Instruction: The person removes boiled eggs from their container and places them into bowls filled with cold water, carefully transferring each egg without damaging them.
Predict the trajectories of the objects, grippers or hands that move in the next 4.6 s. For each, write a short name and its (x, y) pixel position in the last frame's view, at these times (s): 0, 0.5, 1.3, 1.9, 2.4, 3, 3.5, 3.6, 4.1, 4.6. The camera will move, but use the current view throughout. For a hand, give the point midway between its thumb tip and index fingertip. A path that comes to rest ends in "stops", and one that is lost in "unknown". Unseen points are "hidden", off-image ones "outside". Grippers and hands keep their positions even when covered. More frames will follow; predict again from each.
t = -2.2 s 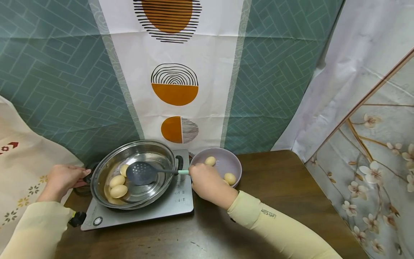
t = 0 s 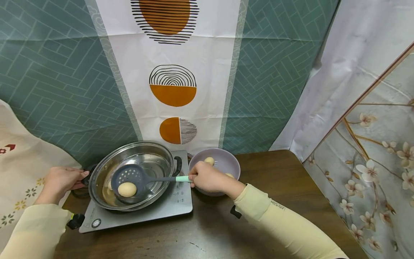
gray slotted spoon with mint handle: (157, 180) (167, 167) (175, 161) (194, 153) (217, 150) (238, 159) (243, 160) stops
pale boiled egg: (127, 190) (140, 174) (148, 166) (167, 154) (190, 150) (213, 160) (218, 161) (219, 162) (219, 165) (220, 166)
right hand: (188, 181) (197, 173) (206, 169) (223, 164) (246, 162) (267, 166) (271, 169) stops

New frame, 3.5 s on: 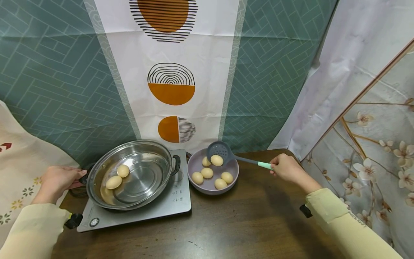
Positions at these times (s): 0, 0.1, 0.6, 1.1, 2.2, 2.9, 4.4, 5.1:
gray slotted spoon with mint handle: (241, 159) (241, 159) (242, 160) (242, 160) (240, 156) (218, 149) (164, 159) (149, 168)
pale boiled egg: (217, 160) (217, 161) (218, 163) (219, 165) (218, 170) stops
pale boiled egg: (123, 171) (123, 171) (123, 171) (123, 171) (123, 171) (123, 171) (123, 171) (119, 181)
pale boiled egg: (114, 183) (114, 183) (114, 183) (114, 183) (114, 183) (114, 183) (114, 183) (117, 193)
right hand: (269, 167) (269, 168) (270, 169) (270, 169) (271, 167) (247, 161) (184, 166) (171, 172)

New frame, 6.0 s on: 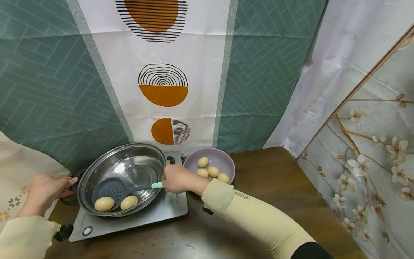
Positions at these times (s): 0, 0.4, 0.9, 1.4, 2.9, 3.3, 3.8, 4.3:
gray slotted spoon with mint handle: (135, 189) (137, 187) (155, 169) (169, 162) (197, 150) (208, 149) (222, 152) (231, 158)
pale boiled egg: (104, 204) (104, 200) (124, 175) (138, 167) (168, 150) (180, 148) (194, 149) (204, 156)
right hand: (163, 186) (166, 184) (183, 172) (195, 167) (225, 158) (237, 160) (250, 162) (259, 168)

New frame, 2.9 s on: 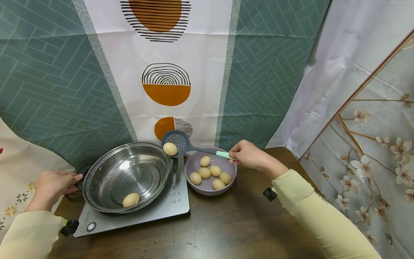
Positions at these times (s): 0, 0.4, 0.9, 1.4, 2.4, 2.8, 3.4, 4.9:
gray slotted spoon with mint handle: (199, 149) (210, 148) (223, 151) (233, 158) (238, 159) (236, 159) (237, 159) (230, 149)
pale boiled egg: (170, 149) (182, 147) (196, 148) (206, 155) (213, 161) (212, 162) (212, 165) (214, 168)
right hand: (227, 157) (239, 159) (251, 161) (261, 168) (264, 168) (263, 168) (264, 166) (259, 159)

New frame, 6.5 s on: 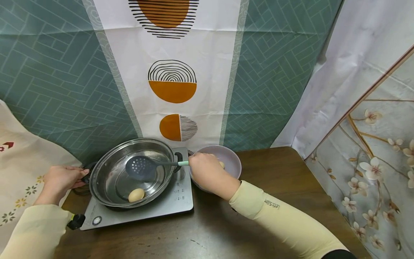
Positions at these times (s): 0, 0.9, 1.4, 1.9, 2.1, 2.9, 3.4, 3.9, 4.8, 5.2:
gray slotted spoon with mint handle: (163, 163) (157, 182) (157, 180) (164, 166) (168, 163) (186, 157) (210, 149) (228, 150) (241, 159) (242, 161)
pale boiled egg: (136, 195) (128, 198) (132, 194) (140, 175) (144, 171) (161, 163) (186, 151) (205, 150) (219, 161) (220, 165)
right hand: (192, 167) (189, 179) (189, 177) (197, 168) (200, 166) (218, 161) (242, 158) (258, 161) (268, 168) (269, 170)

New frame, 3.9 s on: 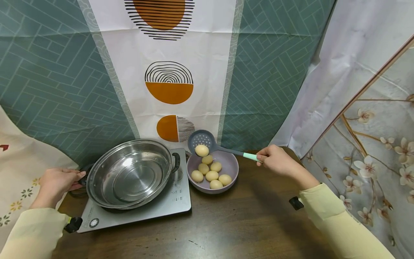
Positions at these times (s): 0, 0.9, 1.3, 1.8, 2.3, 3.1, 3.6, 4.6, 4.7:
gray slotted spoon with mint handle: (225, 150) (238, 159) (239, 161) (238, 161) (239, 158) (237, 152) (236, 152) (237, 158) (237, 159)
pale boiled egg: (202, 150) (216, 161) (217, 166) (218, 167) stops
right hand: (255, 160) (265, 167) (266, 169) (266, 170) (267, 167) (266, 160) (265, 160) (264, 171) (265, 172)

